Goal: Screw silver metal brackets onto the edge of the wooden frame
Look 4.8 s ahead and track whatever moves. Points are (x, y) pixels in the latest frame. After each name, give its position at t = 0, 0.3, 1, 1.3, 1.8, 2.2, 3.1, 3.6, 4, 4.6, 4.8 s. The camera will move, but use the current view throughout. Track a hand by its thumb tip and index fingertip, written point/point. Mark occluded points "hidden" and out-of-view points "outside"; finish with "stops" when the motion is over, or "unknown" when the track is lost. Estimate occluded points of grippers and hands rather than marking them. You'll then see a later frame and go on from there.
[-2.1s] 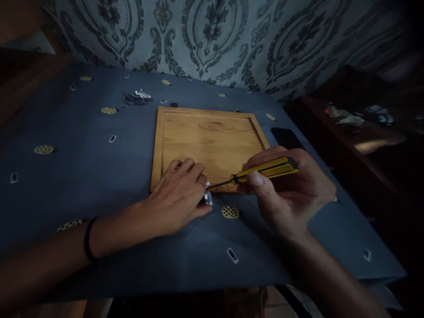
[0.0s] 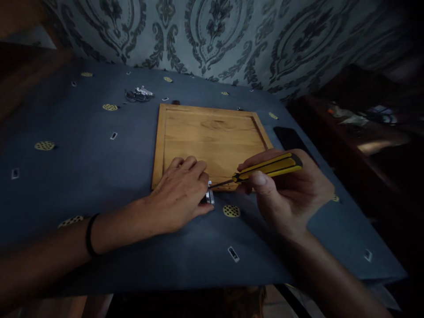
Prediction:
yellow and black screwdriver: (262, 170) (258, 175) (257, 177) (317, 165) (263, 171) (255, 176) (309, 170) (267, 173) (256, 174) (250, 173) (253, 172)
right hand: (248, 169)/(251, 172) (234, 176)/(245, 177) (231, 180)/(242, 179) (305, 165)/(287, 169) (247, 172)/(252, 175) (233, 178)/(240, 173) (296, 168)/(275, 168) (250, 170)/(251, 168) (236, 174)/(241, 178) (234, 180)/(236, 175) (233, 176)/(255, 182)

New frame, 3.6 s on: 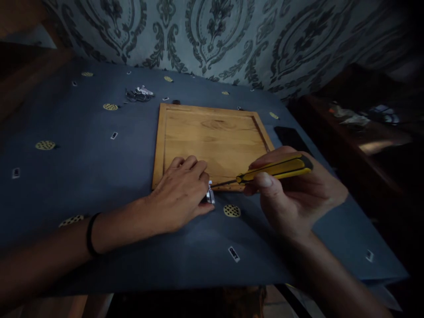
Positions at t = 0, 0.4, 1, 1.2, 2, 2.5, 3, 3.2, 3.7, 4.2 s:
yellow and black screwdriver: (268, 173) (257, 174) (251, 173) (254, 172) (267, 167) (254, 169) (256, 176) (259, 178) (273, 173) (262, 174)
right hand: (251, 170)/(252, 168) (237, 174)/(242, 178) (235, 180)/(237, 175) (234, 176)/(256, 182) (252, 168)/(267, 172) (235, 174)/(251, 176) (233, 181)/(236, 176) (231, 178)/(239, 177) (258, 168)/(257, 169) (240, 172)/(243, 173)

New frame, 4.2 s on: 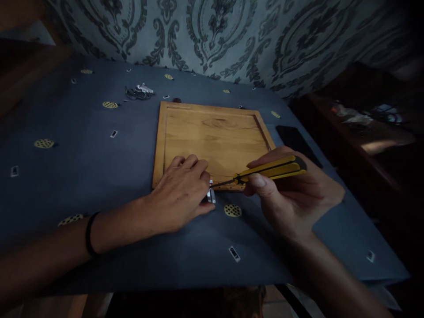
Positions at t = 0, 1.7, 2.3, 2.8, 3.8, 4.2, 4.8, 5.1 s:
yellow and black screwdriver: (264, 173) hidden (263, 170) (256, 175) (265, 168) (259, 171) (253, 172) (254, 171)

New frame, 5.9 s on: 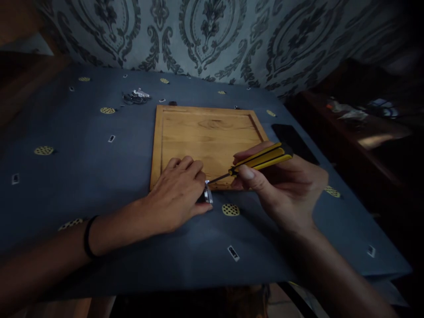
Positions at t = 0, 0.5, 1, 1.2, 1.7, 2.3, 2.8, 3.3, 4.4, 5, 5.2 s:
yellow and black screwdriver: (254, 163) (256, 162) (254, 163) (250, 164) (247, 163) (249, 163) (252, 163) (254, 163) (262, 160) stops
left hand: (209, 204)/(200, 187) (208, 205)/(198, 187) (210, 206)/(199, 187) (209, 207)/(198, 187) (209, 208)/(198, 187) (185, 150)/(180, 150) (197, 212)/(188, 186) (196, 209)/(189, 186) (211, 212)/(200, 186) (196, 211)/(189, 185) (196, 209)/(189, 187)
right hand: (232, 167)/(235, 170) (233, 166)/(237, 175) (227, 173)/(235, 176) (224, 173)/(234, 177) (225, 170)/(234, 184) (226, 169)/(234, 179) (231, 168)/(237, 180) (230, 171)/(237, 177) (238, 165)/(241, 174) (238, 168)/(245, 179) (237, 169)/(245, 177)

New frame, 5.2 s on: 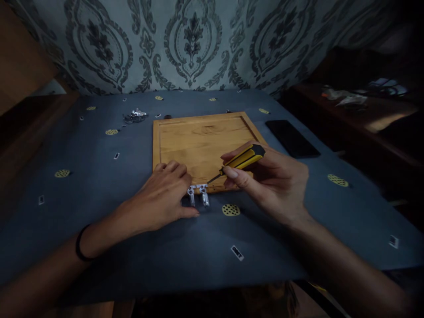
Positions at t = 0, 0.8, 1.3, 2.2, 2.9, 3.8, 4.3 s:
yellow and black screwdriver: (238, 163) (240, 163) (232, 167) (228, 176) (227, 169) (231, 168) (227, 169)
left hand: (197, 213)/(188, 192) (209, 209)/(198, 191) (208, 206)/(200, 190) (209, 207)/(197, 193) (208, 207)/(198, 191) stops
right hand: (217, 171)/(228, 178) (220, 169)/(229, 179) (212, 175)/(220, 177) (202, 186)/(222, 185) (206, 180)/(221, 184) (207, 176)/(225, 179) (208, 183)/(214, 169)

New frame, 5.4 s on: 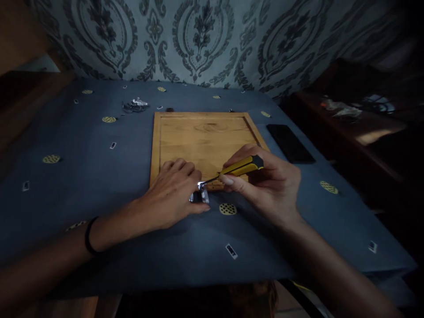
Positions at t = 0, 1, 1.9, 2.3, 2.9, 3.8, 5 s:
yellow and black screwdriver: (237, 169) (237, 166) (262, 160) (243, 166) (237, 166) (242, 162) (237, 169)
right hand: (210, 178)/(226, 177) (212, 174)/(227, 174) (237, 155)/(250, 172) (216, 169)/(239, 179) (211, 176)/(228, 182) (221, 163)/(232, 169) (214, 171)/(232, 179)

